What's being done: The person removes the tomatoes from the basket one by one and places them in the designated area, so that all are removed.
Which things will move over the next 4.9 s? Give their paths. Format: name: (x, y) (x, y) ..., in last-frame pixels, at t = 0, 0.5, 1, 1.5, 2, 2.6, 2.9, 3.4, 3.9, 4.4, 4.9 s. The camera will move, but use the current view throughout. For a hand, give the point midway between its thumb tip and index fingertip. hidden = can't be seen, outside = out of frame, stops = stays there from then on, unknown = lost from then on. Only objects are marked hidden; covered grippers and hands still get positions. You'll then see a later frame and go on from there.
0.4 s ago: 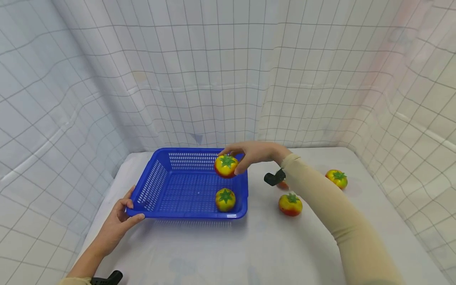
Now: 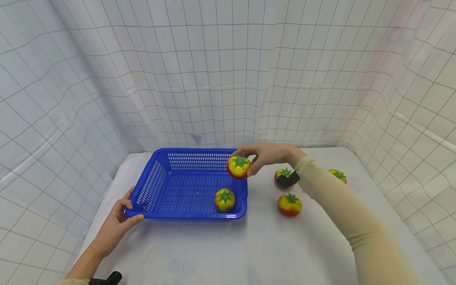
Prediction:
red and yellow tomato: (239, 167) (250, 170) (271, 174) (293, 180) (309, 187) (319, 197) (321, 200) (322, 204) stops
right hand: (233, 166) (245, 169) (266, 173) (289, 179) (303, 186) (313, 196) (316, 199) stops

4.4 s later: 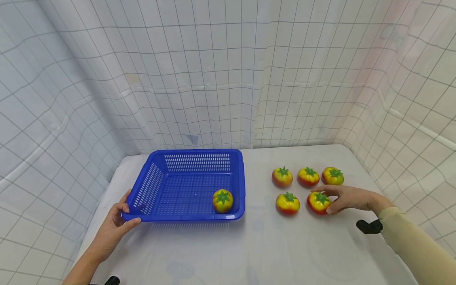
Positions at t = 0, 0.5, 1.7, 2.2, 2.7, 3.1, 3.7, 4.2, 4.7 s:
right hand: (313, 200) (312, 200) (311, 201) (311, 201) (312, 200) (319, 199) (319, 186) (290, 172) (257, 169)

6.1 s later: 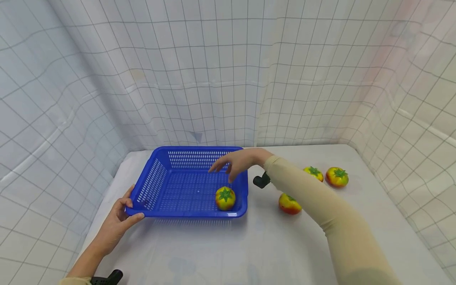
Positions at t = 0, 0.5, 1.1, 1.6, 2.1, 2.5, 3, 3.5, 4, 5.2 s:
mostly yellow tomato: (226, 198) (226, 198) (226, 198) (226, 198) (226, 199) (224, 200) (225, 200) (220, 193) (221, 184) (251, 176)
right hand: (213, 178) (215, 186) (217, 191) (217, 195) (216, 197) (216, 198) (216, 199) (212, 192) (213, 183) (244, 172)

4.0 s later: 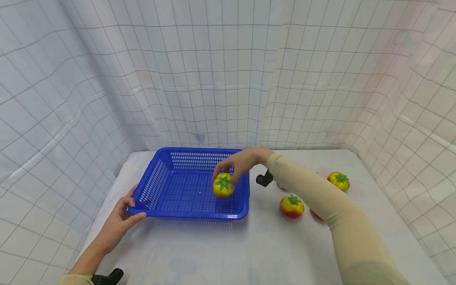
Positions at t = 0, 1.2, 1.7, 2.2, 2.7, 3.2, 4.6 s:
mostly yellow tomato: (223, 185) (253, 178) (273, 179) (294, 182) (312, 182) (330, 186) (351, 203)
right hand: (215, 184) (246, 174) (267, 177) (289, 178) (307, 179) (323, 182) (346, 200)

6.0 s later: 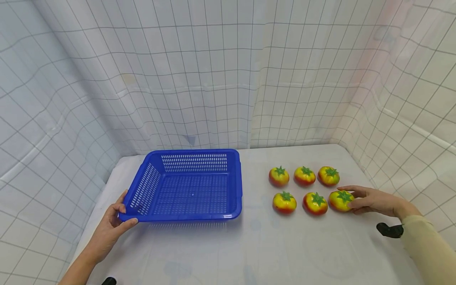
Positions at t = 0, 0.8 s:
right hand: (336, 197) (345, 192)

